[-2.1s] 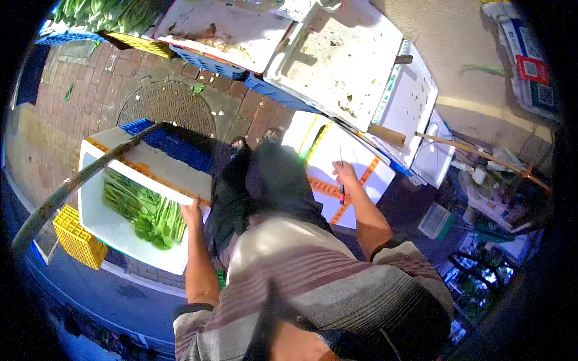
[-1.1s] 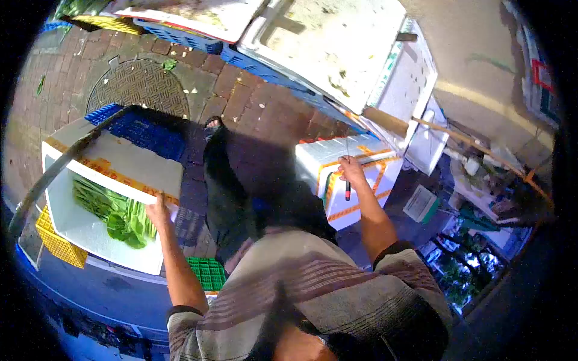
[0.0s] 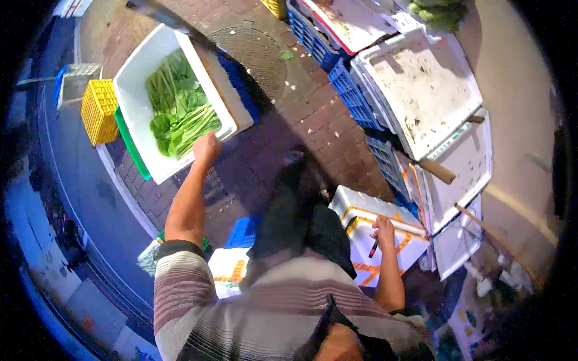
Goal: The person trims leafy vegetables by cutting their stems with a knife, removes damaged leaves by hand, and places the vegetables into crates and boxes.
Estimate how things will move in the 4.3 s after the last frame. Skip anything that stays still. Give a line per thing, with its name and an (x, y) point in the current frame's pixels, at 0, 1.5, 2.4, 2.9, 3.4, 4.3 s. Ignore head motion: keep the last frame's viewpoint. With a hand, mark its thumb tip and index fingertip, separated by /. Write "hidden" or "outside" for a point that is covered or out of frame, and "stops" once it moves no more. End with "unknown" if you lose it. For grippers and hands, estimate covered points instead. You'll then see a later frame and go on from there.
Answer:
open white foam box of greens: (181, 104) (206, 159) (199, 149) (165, 132) (155, 125) (173, 95)
red and black knife: (377, 242) (266, 150) (260, 139) (218, 109) (200, 102) (245, 169)
left hand: (217, 141)/(214, 138) (280, 204)/(279, 203) (188, 197)/(187, 196) (154, 181)/(154, 181) (141, 166)/(142, 167) (191, 156)/(183, 139)
right hand: (379, 218)/(378, 218) (258, 162)/(269, 149) (260, 151)/(271, 144) (220, 119)/(229, 109) (202, 111)/(211, 101) (252, 155)/(250, 154)

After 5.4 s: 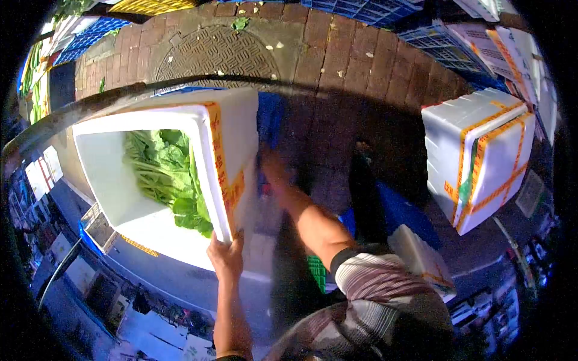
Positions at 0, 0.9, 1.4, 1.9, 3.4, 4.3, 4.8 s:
open white foam box of greens: (167, 176) (193, 176) (195, 177) (258, 163) (297, 64) (388, 37) (337, 61)
red and black knife: (266, 180) hidden hidden hidden (462, 130) (530, 115) (515, 114)
blue plastic crate: (264, 117) (292, 113) (292, 115) hidden hidden (250, 224) (250, 224)
green crate of vegetable scraps: (169, 243) (169, 243) (169, 243) (169, 243) (169, 243) (203, 184) (220, 182)
left hand: (240, 231)/(229, 230) (289, 232)/(281, 228) (287, 238)/(281, 233) (390, 235)/(375, 200) (113, 103)/(99, 99) (247, 185)/(246, 193) (275, 171)/(272, 178)
right hand: (262, 149)/(265, 154) (292, 151)/(293, 152) (296, 148)/(290, 154) (351, 128)/(350, 129) (452, 130)/(454, 137) (502, 103)/(501, 102) (470, 111)/(469, 117)

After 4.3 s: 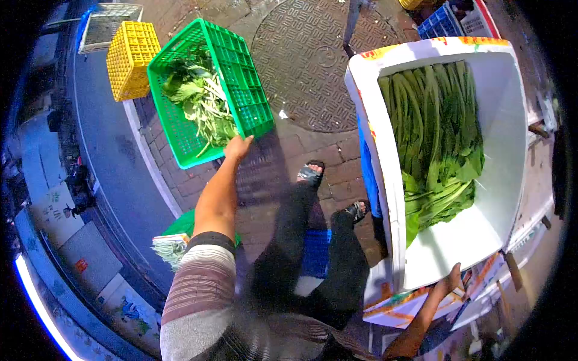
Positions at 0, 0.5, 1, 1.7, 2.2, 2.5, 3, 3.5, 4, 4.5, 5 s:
open white foam box of greens: (438, 162) (403, 141) (401, 119) stops
red and black knife: (461, 287) (457, 278) (450, 264) (433, 181) (490, 309) (456, 333) (372, 300) (274, 322) (257, 311) (249, 317) (253, 295)
green crate of vegetable scraps: (210, 95) (228, 110) (267, 177) (227, 154) stops
large leafy green stalk: hidden hidden (412, 217) (403, 168) (456, 242) (472, 238) (207, 226) (213, 224) (229, 234) (228, 227) (197, 232)
left hand: (251, 137)/(241, 141) (283, 152)/(275, 153) (324, 223)/(320, 218) (248, 228)/(251, 224) (405, 276)/(418, 263) (451, 295)/(459, 280) (250, 322)/(271, 297) (215, 244)/(230, 241) (212, 231)/(235, 222) (215, 224)/(235, 215) (192, 233)/(202, 223)
right hand: (453, 265)/(452, 263) (437, 252)/(432, 253) (449, 245)/(444, 243) (439, 142)/(439, 150) (476, 299)/(505, 295) (462, 323)/(471, 319) (374, 317)/(376, 297) (272, 330)/(270, 308) (235, 298)/(213, 273) (223, 295)/(196, 278) (207, 263)/(214, 246)

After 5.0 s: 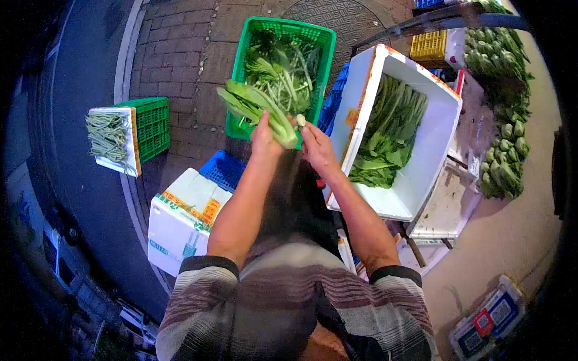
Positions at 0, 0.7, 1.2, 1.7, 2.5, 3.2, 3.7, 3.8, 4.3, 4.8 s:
red and black knife: (315, 169) (293, 156) (306, 161) (358, 215) (401, 263) (376, 273) (367, 252) (375, 247) (422, 212) (416, 286)
large leafy green stalk: (260, 113) (205, 122) (232, 106) (392, 129) (431, 256) (424, 248) stops
leafy green stalk: hidden hidden hidden hidden hidden (384, 178) (395, 179) (401, 180) (414, 199) (454, 258)
long green leaf: hidden (290, 78) (282, 110) hidden hidden hidden hidden hidden hidden hidden
left hand: (263, 111)/(274, 109) (233, 132)/(234, 128) (255, 139)/(256, 138) (376, 187)/(374, 180) (384, 188)/(379, 179) (392, 175)/(391, 168) (393, 176)/(393, 171) (394, 180)/(395, 174) (402, 203)/(408, 193) (370, 169)/(367, 160)
right hand: (302, 132)/(299, 126) (296, 125)/(294, 133) (287, 121)/(291, 127) (370, 212)/(389, 190) (414, 258)/(413, 257) (391, 265)/(387, 262) (377, 240)/(367, 236) (383, 235)/(376, 230) (419, 207)/(421, 202) (429, 292)/(429, 285)

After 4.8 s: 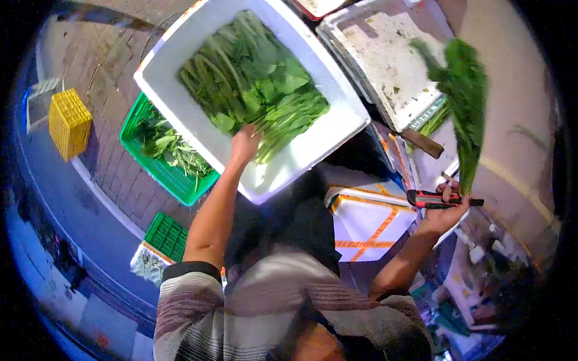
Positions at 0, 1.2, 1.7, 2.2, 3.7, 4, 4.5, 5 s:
red and black knife: (441, 199) (340, 206) (265, 204) (183, 209) (164, 210) (174, 207) (188, 203) (200, 199)
leafy green stalk: (464, 113) (438, 125) stops
slender leafy green stalk: (280, 134) (266, 139) (137, 174) (139, 194) (162, 198) (151, 201) (148, 214) (136, 210)
small green leaf: hidden hidden hidden hidden hidden hidden (155, 193) (163, 183)
left hand: (258, 134)/(252, 129) (255, 166)/(255, 164) (158, 209)/(166, 198) (140, 204)/(148, 197) (157, 195)/(165, 190) (146, 202)/(156, 194) (154, 211)/(164, 208) (149, 220)/(153, 211)
right hand: (467, 192)/(460, 183) (349, 183)/(337, 182) (252, 187)/(249, 182) (184, 215)/(184, 207) (161, 220)/(147, 211) (151, 208)/(148, 197) (164, 200)/(172, 199) (167, 183)/(184, 191)

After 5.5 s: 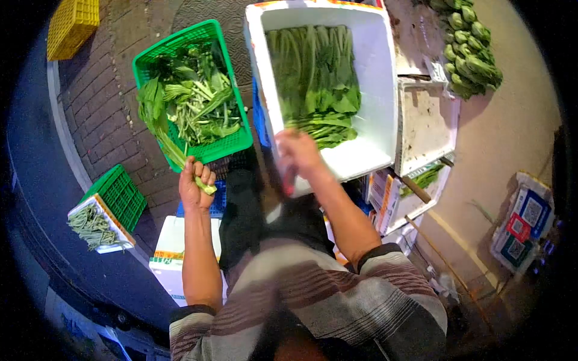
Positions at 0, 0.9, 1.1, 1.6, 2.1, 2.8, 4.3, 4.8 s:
red and black knife: (289, 176) (305, 146) (321, 151) (341, 189) (351, 191) (362, 196) hidden hidden
slender leafy green stalk: (170, 140) (218, 122) (227, 120) (304, 137) (325, 159) (323, 144) (313, 155) (202, 184)
leafy green stalk: (321, 131) (317, 129) (322, 130) (340, 154) (351, 169) (359, 158) (353, 186) (219, 209)
left hand: (185, 162)/(193, 159) (239, 159)/(238, 160) (250, 156)/(246, 156) (318, 179)/(311, 172) (328, 171)/(333, 170) (344, 161)/(347, 161) (334, 165)/(339, 162) (229, 184)/(240, 180)
right hand: (279, 137)/(278, 139) (315, 121)/(314, 127) (327, 126)/(325, 130) (331, 157)/(329, 150) (344, 160)/(342, 156) (352, 197)/(360, 185) (349, 214)/(365, 189) (282, 243)/(270, 225)

